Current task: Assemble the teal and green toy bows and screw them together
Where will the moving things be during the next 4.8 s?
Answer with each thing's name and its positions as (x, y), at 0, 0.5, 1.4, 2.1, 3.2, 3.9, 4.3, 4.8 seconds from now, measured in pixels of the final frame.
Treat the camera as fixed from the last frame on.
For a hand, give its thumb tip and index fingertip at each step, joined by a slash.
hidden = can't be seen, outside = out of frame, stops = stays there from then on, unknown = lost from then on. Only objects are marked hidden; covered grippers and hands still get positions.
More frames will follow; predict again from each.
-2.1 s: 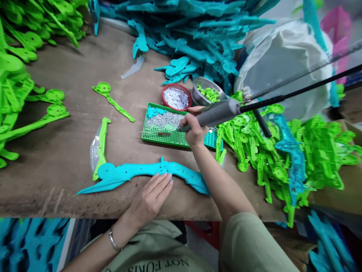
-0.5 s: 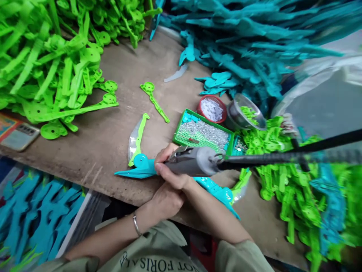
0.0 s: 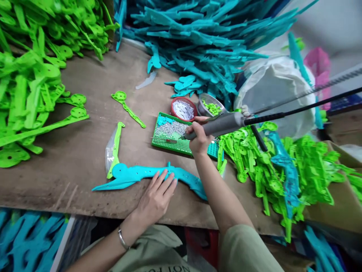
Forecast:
grey electric screwdriver: (218, 125) (211, 126) (105, 164) (92, 163) (89, 168) (97, 171) (77, 169) (174, 150)
teal and green toy bow: (169, 173) (168, 174) (168, 169) (170, 170) (162, 173) (164, 171) (160, 168) (168, 175)
left hand: (169, 191)/(177, 180) (169, 191)/(178, 180) (170, 192)/(177, 183) (171, 191)/(178, 180) (125, 183)/(117, 167) (130, 182)/(109, 164) (128, 181)/(105, 166) (122, 185)/(105, 171)
right hand: (194, 120)/(196, 119) (189, 123)/(191, 120) (121, 156)/(127, 146) (111, 159)/(115, 150) (115, 155)/(119, 147) (108, 163)/(114, 153) (87, 180)/(103, 173) (153, 143)/(161, 136)

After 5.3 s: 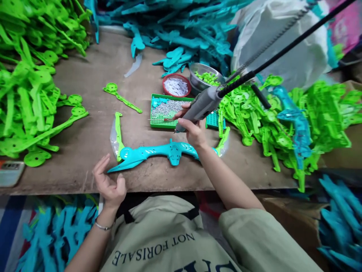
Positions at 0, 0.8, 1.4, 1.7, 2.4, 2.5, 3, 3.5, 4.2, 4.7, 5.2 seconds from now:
grey electric screwdriver: (199, 107) (263, 117) stops
teal and green toy bow: (174, 152) (174, 152) (171, 151) (170, 151) (179, 143) (179, 143) (178, 150) (178, 158) (177, 159) (172, 164) (194, 167)
right hand: (178, 119)/(181, 104) (231, 164)/(234, 158) (208, 163)/(206, 160) (209, 165)/(209, 164) (221, 157)/(224, 154) (221, 157)/(222, 154) (216, 163)/(218, 159) (216, 172)/(226, 165) (222, 169)/(232, 157) (215, 170)/(213, 164) (201, 172)/(197, 160)

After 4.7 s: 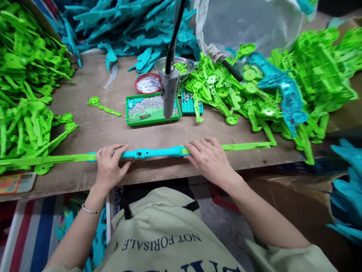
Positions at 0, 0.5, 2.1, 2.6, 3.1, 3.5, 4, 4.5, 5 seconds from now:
teal and green toy bow: (141, 153) (158, 153) (152, 153) (152, 152) (152, 152) (154, 154) (154, 154) (156, 154) (151, 153)
left hand: (129, 157)/(129, 145) (157, 155)/(154, 150) (161, 162)/(150, 141) (159, 154)/(157, 138) (160, 155)/(158, 135) (162, 155)/(158, 136) (162, 156)/(157, 136) (162, 156)/(157, 136) (159, 158)/(152, 138)
right hand: (186, 153)/(184, 148) (168, 155)/(165, 146) (151, 87)/(148, 88) (148, 88)/(147, 88) (146, 89)/(146, 87) (144, 87)/(147, 85) (148, 82)/(145, 83) (154, 88)/(153, 87) (171, 130)/(174, 131)

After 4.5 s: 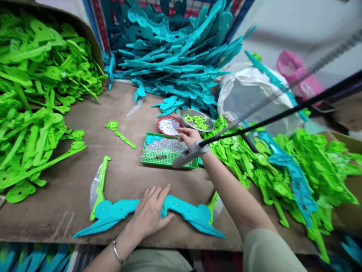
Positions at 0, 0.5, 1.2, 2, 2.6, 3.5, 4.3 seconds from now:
teal and green toy bow: (163, 205) (159, 203) (160, 203) (161, 202) (161, 203) (163, 211) (147, 219)
left hand: (168, 208)/(170, 183) (167, 213)/(165, 186) (168, 213)/(165, 187) (167, 212)/(165, 188) (168, 213)/(166, 189) (163, 219)/(176, 207) (161, 229)/(170, 223)
right hand: (176, 132)/(174, 129) (189, 185)/(191, 186) (185, 199)/(183, 199) (183, 204)/(180, 207) (183, 204)/(179, 203) (230, 233)/(224, 213) (218, 241)/(219, 228)

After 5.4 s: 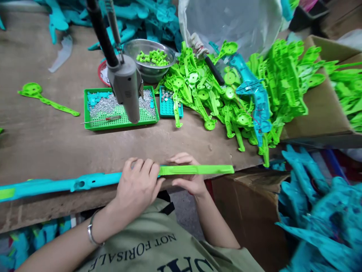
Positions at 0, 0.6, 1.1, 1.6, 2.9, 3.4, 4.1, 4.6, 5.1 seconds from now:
teal and green toy bow: (82, 183) (82, 187) (82, 187) (83, 185) (95, 177) (98, 171) (119, 165) (125, 165) (121, 163)
small white tab: hidden hidden hidden hidden (128, 180) (125, 177) (138, 169) (141, 167) (135, 166)
left hand: (162, 175)/(159, 171) (173, 170)/(170, 170) (179, 171)/(179, 169) (176, 169)/(179, 174) (169, 183)/(167, 165) outside/(7, 172) (30, 229)/(44, 224) (44, 194)/(39, 183) (38, 192)/(32, 179)
right hand: (171, 185)/(172, 163) (174, 177)/(175, 167) (179, 175)/(182, 169) (180, 172)/(183, 172) (176, 169)/(179, 162) unknown

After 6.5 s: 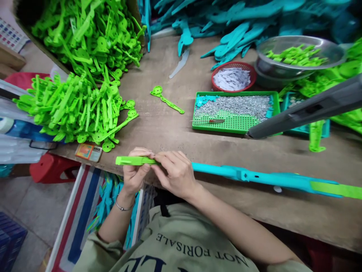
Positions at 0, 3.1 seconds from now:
teal and green toy bow: (243, 175) (226, 229)
left hand: (149, 165)/(148, 154) (200, 216)/(210, 208)
right hand: (152, 163)/(151, 158) (195, 204)/(177, 189)

